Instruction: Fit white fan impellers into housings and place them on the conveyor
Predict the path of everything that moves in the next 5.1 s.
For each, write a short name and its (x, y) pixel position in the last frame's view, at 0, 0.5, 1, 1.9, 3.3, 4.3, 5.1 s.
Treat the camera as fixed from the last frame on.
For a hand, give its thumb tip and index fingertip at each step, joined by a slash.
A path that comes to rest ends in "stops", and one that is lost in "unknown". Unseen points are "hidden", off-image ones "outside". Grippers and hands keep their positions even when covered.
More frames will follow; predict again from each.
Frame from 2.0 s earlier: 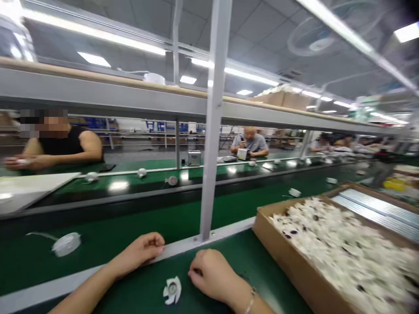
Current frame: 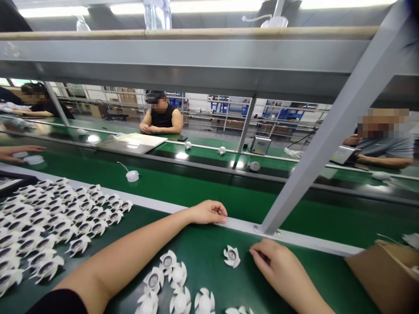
right hand: (254, 250)/(251, 255) (254, 249)/(251, 256) (260, 241)/(257, 252) (257, 265)/(252, 259) (258, 252)/(253, 255) (266, 252)/(273, 276) (280, 257)/(277, 279)

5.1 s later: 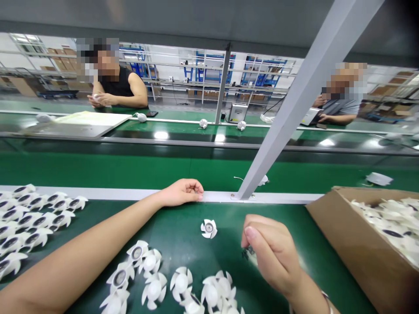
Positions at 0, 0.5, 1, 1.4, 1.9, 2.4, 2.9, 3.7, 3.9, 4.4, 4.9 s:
white fan housing with wire: (263, 181) (242, 176) (286, 185) (206, 219) (203, 219) (211, 211) (208, 216) (211, 212) (211, 213) (211, 214) (212, 217)
left hand: (204, 200)/(202, 195) (202, 202)/(201, 196) (203, 201)/(201, 196) (202, 201)/(202, 197) (203, 202)/(203, 197) (202, 202)/(203, 197) (205, 213)/(211, 207) (210, 212)/(219, 207) (209, 212)/(219, 206) (210, 211)/(219, 207) (211, 212)/(220, 210)
right hand: (251, 230)/(248, 253) (250, 186)/(245, 172) (286, 181)/(290, 175) (214, 235)/(212, 230) (214, 231)/(210, 226) (219, 224)/(220, 217) (217, 227)/(213, 222) (217, 226)/(214, 221) (217, 226)/(213, 220) (216, 223)/(213, 219) (215, 223)/(213, 220)

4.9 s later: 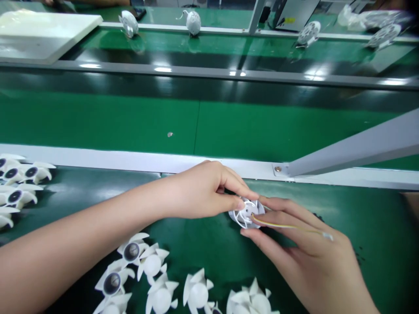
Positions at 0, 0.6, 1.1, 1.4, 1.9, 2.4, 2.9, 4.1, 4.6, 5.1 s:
white fan housing with wire: (247, 213) (244, 219) (245, 220) (247, 216) (251, 174) (91, 143) stops
white fan impeller: (197, 290) (197, 290) (197, 290) (197, 290) (197, 290) (206, 283) hidden (238, 208) stops
left hand: (246, 206)/(265, 204) (242, 211)/(261, 193) (241, 214)/(261, 195) (244, 207)/(252, 200) (242, 245)/(226, 216) (189, 286)/(214, 304) (235, 197)/(239, 206) (230, 222)/(242, 200) (230, 222)/(240, 199) (230, 227)/(242, 201)
right hand: (253, 225)/(251, 222) (258, 239)/(242, 224) (258, 240)/(244, 226) (254, 234)/(243, 215) (285, 207)/(289, 178) (315, 223)/(307, 228) (306, 225)/(309, 237) (238, 213)/(240, 214) (242, 233)/(240, 225) (210, 133)/(173, 112)

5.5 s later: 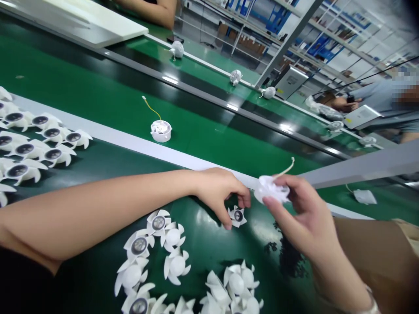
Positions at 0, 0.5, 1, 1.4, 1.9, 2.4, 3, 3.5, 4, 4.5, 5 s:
white fan housing with wire: (271, 189) (256, 214) (256, 203) (256, 201) (252, 198) (250, 207) (164, 128) stops
white fan impeller: hidden hidden hidden hidden hidden hidden (231, 286) (236, 269) (242, 212) (243, 212) (240, 216)
left hand: (229, 229)/(248, 209) (248, 208)/(243, 197) (246, 212)/(243, 204) (244, 211)/(244, 208) (245, 212)/(248, 209) (243, 212)/(249, 210) (214, 285)/(230, 282) (227, 261)/(233, 271) (233, 217)/(242, 217) (239, 222)/(249, 212) (236, 218)/(248, 212)
right hand: (266, 196)/(272, 184) (253, 227)/(253, 222) (247, 227)/(248, 220) (251, 231)/(248, 220) (255, 232)/(244, 220) (256, 229)/(251, 225) (292, 220)/(290, 220) (282, 225)/(278, 227) (280, 222)/(278, 227) (278, 218)/(277, 222) (247, 218)/(244, 220)

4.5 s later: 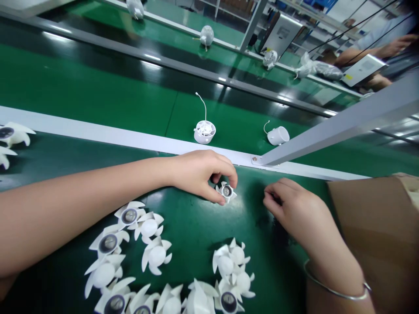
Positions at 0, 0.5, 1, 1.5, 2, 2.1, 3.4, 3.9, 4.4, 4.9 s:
white fan housing with wire: (278, 136) (278, 136) (278, 136) (278, 136) (226, 122) (221, 124) (235, 193) (235, 190) (236, 191) (233, 194)
left hand: (222, 203)/(233, 191) (219, 199)/(232, 190) (216, 197)/(231, 190) (217, 199)/(231, 189) (219, 200)/(232, 189) (219, 200)/(231, 189) (227, 198)/(235, 183) (234, 191)/(232, 186) (236, 191)/(232, 179) (235, 190)/(230, 172)
right hand: (268, 192)/(267, 196) (231, 197)/(228, 199) (232, 196)/(230, 200) (233, 209)/(226, 202) (219, 132)/(234, 108) (219, 133)/(223, 115) (242, 209)/(233, 203) (246, 206)/(235, 203) (241, 205)/(233, 207) (238, 205)/(232, 206)

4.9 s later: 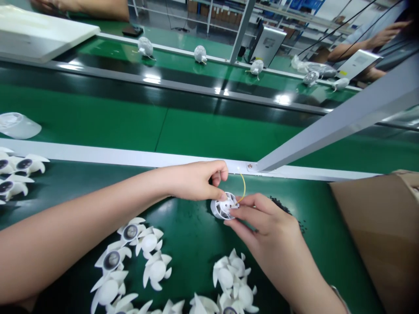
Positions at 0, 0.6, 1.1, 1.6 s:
white fan housing with wire: (224, 206) (226, 206) (229, 199) (228, 189)
left hand: (229, 200)/(225, 183) (230, 201)/(225, 189) (229, 198)/(223, 191) (229, 164)/(227, 170)
right hand: (233, 216)/(228, 216) (238, 218)/(228, 215) (243, 217)/(230, 212) (236, 205)/(232, 192)

